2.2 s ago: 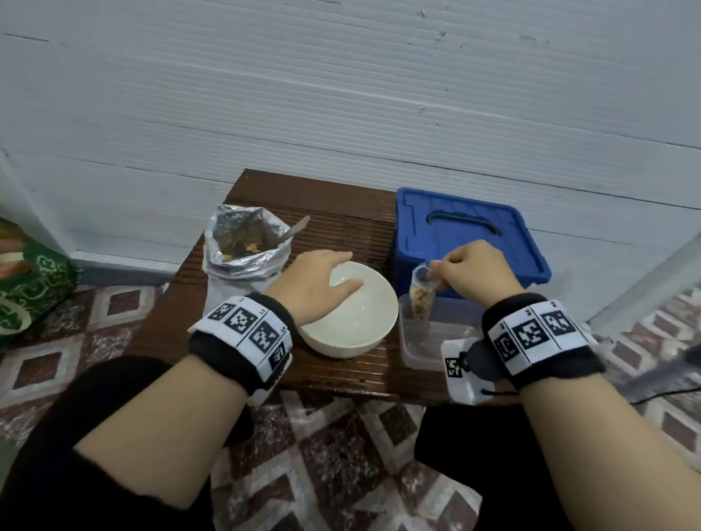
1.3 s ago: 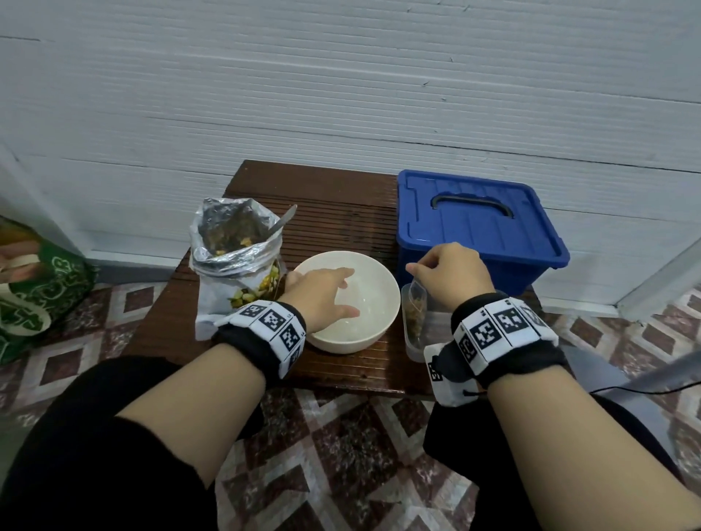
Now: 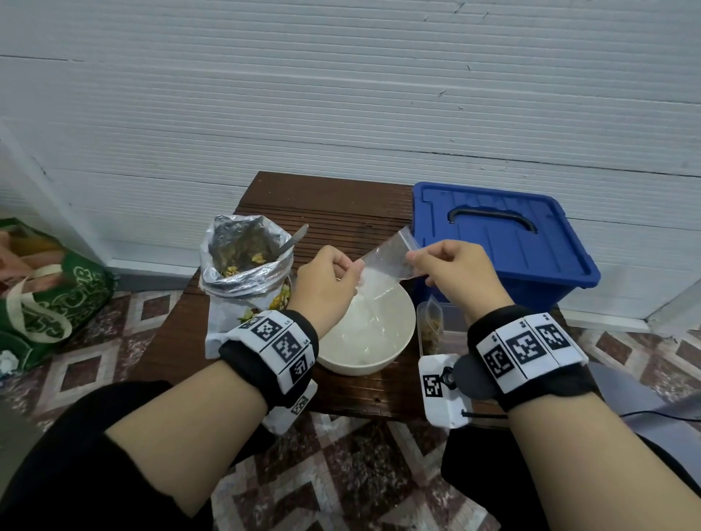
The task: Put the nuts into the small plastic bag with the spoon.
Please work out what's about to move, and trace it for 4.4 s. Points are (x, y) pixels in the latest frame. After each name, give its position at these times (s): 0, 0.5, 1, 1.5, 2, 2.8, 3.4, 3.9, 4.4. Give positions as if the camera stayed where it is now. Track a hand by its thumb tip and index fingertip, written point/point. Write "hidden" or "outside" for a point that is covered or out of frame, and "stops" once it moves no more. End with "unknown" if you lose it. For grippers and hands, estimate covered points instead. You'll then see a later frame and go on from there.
small clear plastic bag: (388, 259) (382, 270) (374, 272) (379, 269) (292, 198) (229, 218) (233, 216) (249, 220) (260, 223)
metal spoon: (288, 244) (288, 244) (288, 244) (288, 244) (295, 241) (305, 235) (289, 235) (307, 246) (327, 247)
left hand: (360, 260)/(350, 270) (406, 307)/(387, 235) (400, 288)/(391, 257) (399, 291)/(389, 250) (322, 205)/(302, 168) (253, 213)/(244, 218) (267, 224)/(252, 206) (279, 230)/(266, 213) (291, 235)/(280, 218)
right hand: (409, 251)/(412, 263) (390, 273)/(392, 281) (398, 252)/(397, 270) (407, 241)/(400, 261) (360, 207)/(345, 231) (290, 249)/(298, 272) (307, 202)/(300, 206) (316, 224)/(306, 233) (347, 220)/(330, 238)

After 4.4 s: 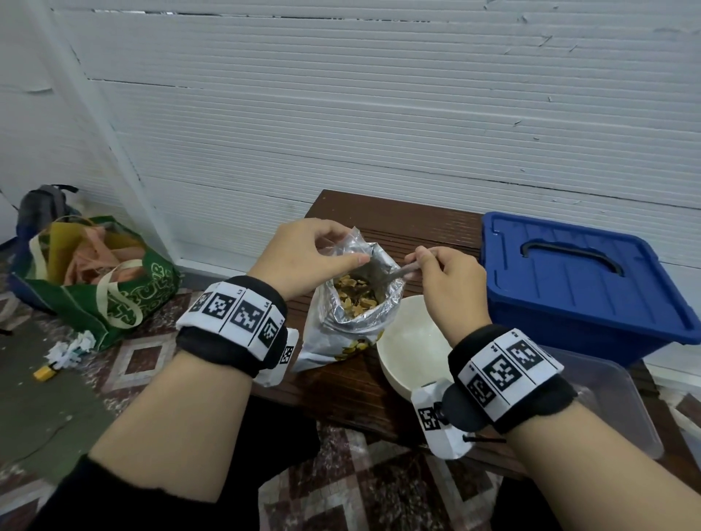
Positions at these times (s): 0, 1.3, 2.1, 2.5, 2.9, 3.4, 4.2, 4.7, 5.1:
small clear plastic bag: (342, 243) (337, 258) (330, 248) (325, 243) (321, 242) (318, 244) (327, 256) (336, 248) (321, 229)
metal spoon: (399, 272) (415, 243) (395, 221) (415, 230) (354, 266) (383, 271) (406, 237) (383, 220) (413, 192)
left hand: (370, 258)/(360, 240) (365, 277)/(354, 249) (354, 265)/(344, 244) (345, 253)/(334, 243) (344, 254)/(334, 240) (341, 256)/(334, 242) (353, 271)/(347, 249) (367, 262)/(359, 241) (340, 235)/(327, 226)
right hand: (423, 247)/(404, 263) (481, 205)/(453, 217) (452, 192)/(429, 195) (476, 189)/(453, 198) (365, 260)/(352, 269) (437, 233)/(413, 245) (473, 198)/(444, 210) (432, 179)/(410, 191) (494, 160)/(468, 167)

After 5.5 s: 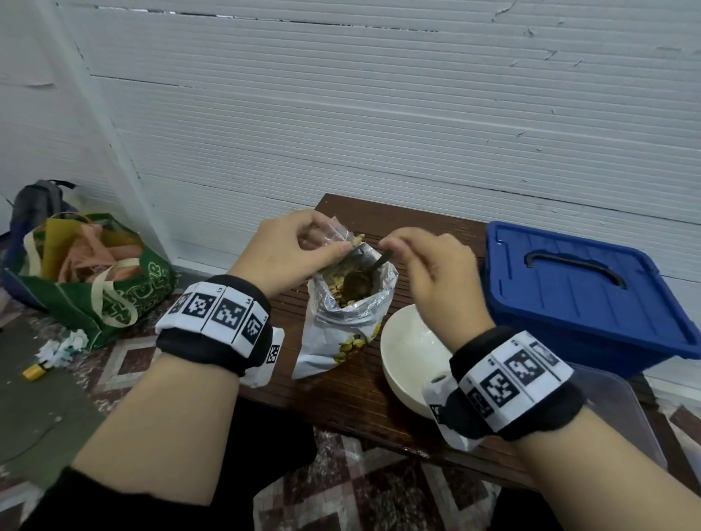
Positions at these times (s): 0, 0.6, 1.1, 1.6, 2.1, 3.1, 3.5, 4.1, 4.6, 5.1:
small clear plastic bag: (331, 237) (331, 241) (324, 238) (325, 243) (328, 250) (328, 242) (338, 229) (436, 251) (508, 291) (510, 325)
metal spoon: (376, 264) (386, 281) (415, 257) (418, 237) (414, 231) (414, 183) (398, 272) hidden hidden (395, 281)
left hand: (349, 248)/(338, 233) (354, 251)/(342, 235) (347, 251)/(337, 235) (347, 259)/(339, 235) (352, 266)/(347, 241) (353, 237)/(340, 229) (351, 221)/(344, 202) (454, 250)/(448, 213) (530, 306)/(519, 245) (512, 344)/(511, 306)
right hand: (394, 240)/(379, 248) (429, 239)/(407, 256) (486, 213)/(458, 223) (494, 189)/(465, 200) (484, 183)/(457, 197) (494, 146)/(465, 155) (440, 225)/(422, 240) (502, 209)/(467, 244) (542, 253)/(531, 277) (512, 290)/(525, 303)

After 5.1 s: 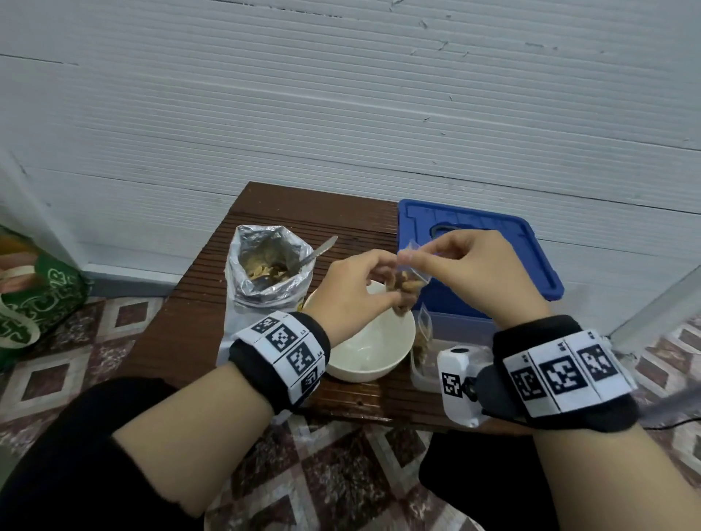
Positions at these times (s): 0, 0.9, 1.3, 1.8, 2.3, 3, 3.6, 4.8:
small clear plastic bag: (406, 285) (454, 325) (440, 341) (460, 351) (460, 351) (454, 347) (446, 340) (444, 344)
left hand: (410, 301)/(407, 268) (381, 294)/(372, 273) (374, 311)/(366, 285) (383, 363)/(371, 333) (382, 362)/(370, 338) (379, 361)/(370, 338) (378, 359)/(369, 336) (377, 347)/(373, 343)
right hand: (400, 251)/(415, 263) (463, 304)/(470, 311) (432, 309)/(452, 319) (453, 290)/(461, 300) (507, 341)/(507, 344) (477, 337)/(483, 319) (451, 328)/(447, 294) (446, 303)/(446, 319)

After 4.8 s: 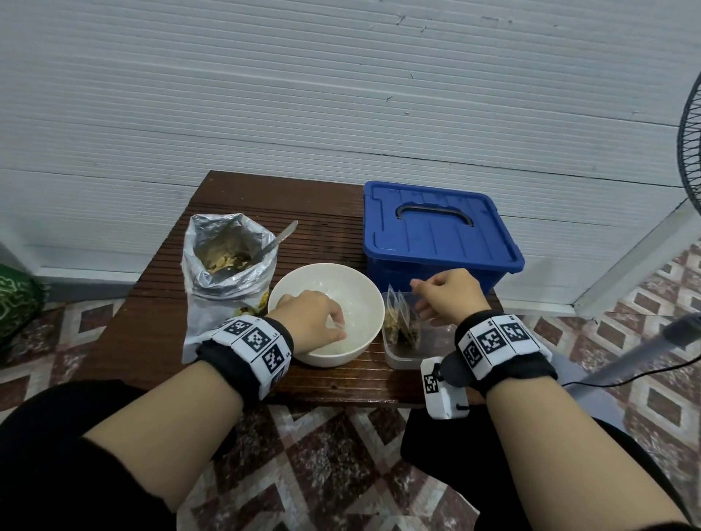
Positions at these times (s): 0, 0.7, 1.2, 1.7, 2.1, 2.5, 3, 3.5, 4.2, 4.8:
small clear plastic bag: (337, 322) (353, 261) (366, 277) (358, 276) (350, 275) (360, 278) (355, 274) (350, 257) (189, 202) (194, 214)
metal spoon: (271, 245) (271, 245) (271, 245) (271, 245) (271, 245) (271, 245) (271, 245) (271, 245) (225, 247) (187, 235)
left hand: (348, 331)/(344, 327) (359, 277)/(360, 262) (379, 304)/(377, 259) (375, 306)/(363, 257) (374, 304)/(360, 264) (376, 310)/(363, 267) (372, 298)/(363, 260) (366, 277)/(354, 243) (217, 211)/(194, 196) (225, 223)/(200, 210)
right hand: (413, 281)/(415, 297) (371, 270)/(365, 274) (369, 272)/(360, 279) (371, 254)/(369, 276) (364, 270)/(382, 285) (368, 272)/(380, 284) (366, 260)/(383, 276) (381, 215)/(372, 239) (279, 227)/(278, 237) (252, 240)/(246, 243)

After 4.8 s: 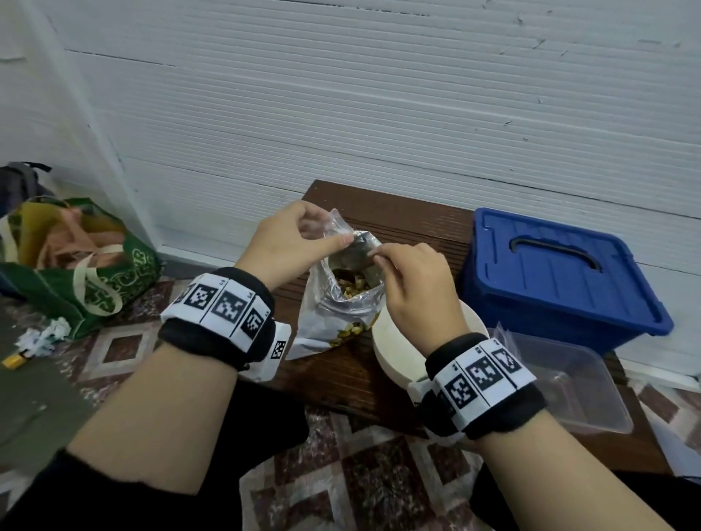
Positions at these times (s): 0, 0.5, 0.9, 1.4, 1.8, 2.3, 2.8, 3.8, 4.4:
small clear plastic bag: (329, 228) (325, 225) (319, 237) (337, 249) (339, 236) (327, 229) (330, 232) (328, 238) (337, 247)
metal spoon: (368, 259) (388, 266) (414, 240) (402, 236) (387, 212) (394, 237) (370, 263) (425, 227) (400, 227)
left hand: (355, 240)/(332, 224) (353, 237)/(334, 222) (339, 256)/(331, 231) (370, 270)/(357, 246) (377, 245)/(357, 240) (351, 241)/(336, 230) (353, 242)/(338, 233) (349, 255)/(340, 236) (376, 264)/(361, 247)
right hand: (380, 259)/(370, 261) (434, 244)/(413, 250) (490, 220)/(461, 225) (473, 216)/(443, 213) (439, 185)/(422, 188) (437, 210)/(419, 212) (387, 253)/(380, 262) (503, 202)/(472, 206) (456, 205)/(430, 211)

